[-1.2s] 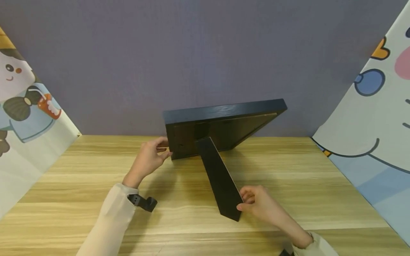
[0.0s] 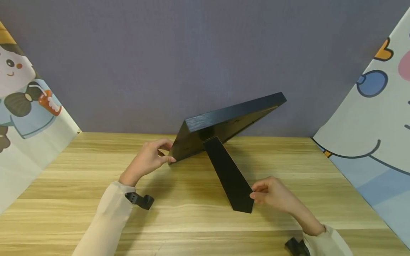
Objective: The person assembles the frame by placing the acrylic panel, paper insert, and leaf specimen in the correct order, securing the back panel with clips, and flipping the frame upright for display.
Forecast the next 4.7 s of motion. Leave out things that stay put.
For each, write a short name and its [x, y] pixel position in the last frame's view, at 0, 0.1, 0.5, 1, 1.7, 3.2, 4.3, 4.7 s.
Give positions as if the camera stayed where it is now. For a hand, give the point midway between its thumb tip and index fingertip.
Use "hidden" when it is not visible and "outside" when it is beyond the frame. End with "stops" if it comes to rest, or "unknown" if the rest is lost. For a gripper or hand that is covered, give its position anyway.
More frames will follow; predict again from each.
black picture frame with three leaves: [219, 130] [220, 129] [217, 130] [215, 132] [217, 130] [210, 132] [215, 138] [216, 142]
left hand: [176, 155] [176, 156] [177, 163] [180, 167] [180, 172] [192, 182] [212, 191] [216, 191]
right hand: [252, 198] [253, 196] [258, 186] [261, 177] [257, 169] [243, 160] [249, 156] [256, 154]

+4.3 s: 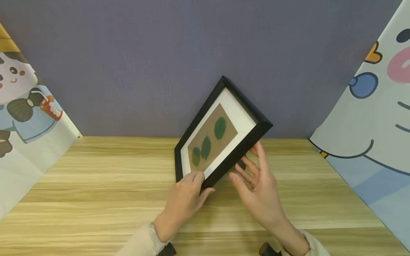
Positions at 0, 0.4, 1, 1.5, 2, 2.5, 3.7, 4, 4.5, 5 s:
black picture frame with three leaves: [211, 139] [213, 143] [217, 146] [219, 148] [218, 151] [214, 151] [209, 148] [208, 148] [206, 147] [205, 146]
left hand: [209, 191] [213, 191] [226, 195] [205, 171] [174, 142] [174, 144] [166, 157] [165, 161] [165, 166] [163, 166]
right hand: [244, 156] [251, 154] [259, 149] [267, 149] [270, 146] [268, 144] [258, 134] [256, 131] [253, 129] [252, 130]

